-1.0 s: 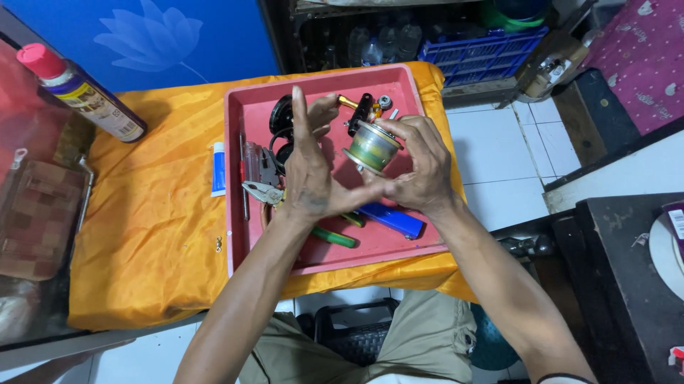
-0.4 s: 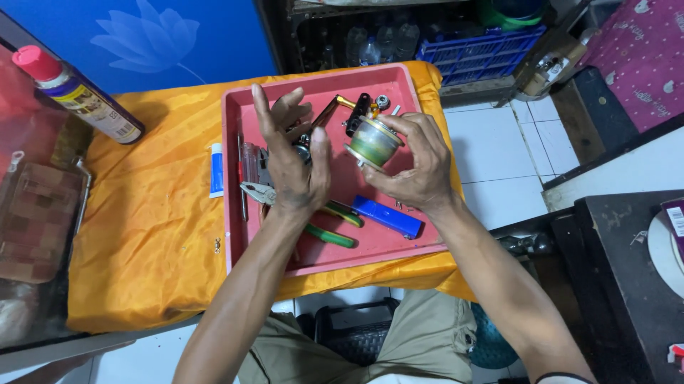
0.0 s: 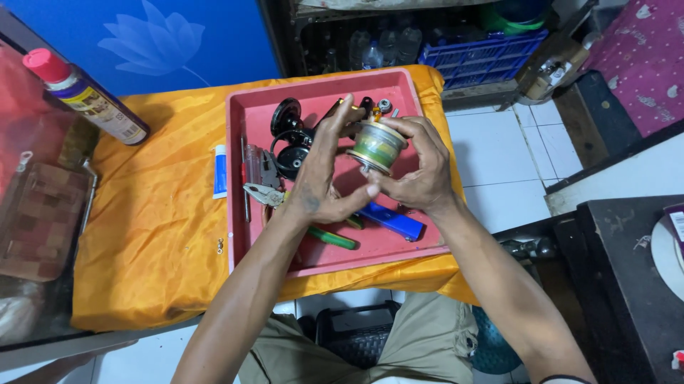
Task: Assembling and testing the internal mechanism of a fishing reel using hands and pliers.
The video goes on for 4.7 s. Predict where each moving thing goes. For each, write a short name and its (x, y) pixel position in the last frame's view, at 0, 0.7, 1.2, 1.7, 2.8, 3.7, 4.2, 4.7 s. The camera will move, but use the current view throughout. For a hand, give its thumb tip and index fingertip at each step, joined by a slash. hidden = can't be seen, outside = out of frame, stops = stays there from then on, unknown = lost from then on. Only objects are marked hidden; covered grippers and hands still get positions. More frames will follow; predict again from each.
fishing reel spool with green line and side plate: (377, 146) (367, 163) (366, 167) (367, 159) (363, 168) (367, 166) (371, 164) (375, 158)
left hand: (380, 187)/(349, 96) (390, 217)/(307, 96) (362, 206)/(282, 84) (373, 195)/(310, 91) (390, 201)/(326, 87) (380, 204)/(350, 100) (372, 206)/(303, 87) (320, 142)/(271, 86)
right hand: (359, 170)/(384, 120) (355, 181)/(375, 137) (354, 192)/(375, 143) (358, 177)/(370, 145) (367, 199)/(363, 155) (356, 203)/(373, 143) (355, 174)/(378, 137) (358, 174)/(386, 133)

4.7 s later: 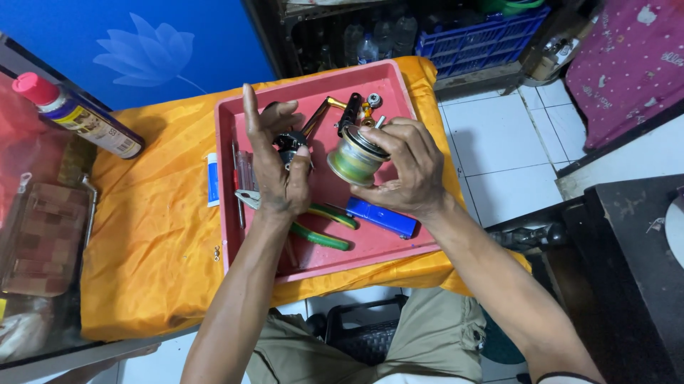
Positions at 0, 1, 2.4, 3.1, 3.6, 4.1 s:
left hand: (300, 145)/(246, 93) (365, 189)/(276, 100) (304, 137)/(252, 95) (346, 179)/(271, 99) (376, 186)/(281, 97) (376, 178)/(278, 96)

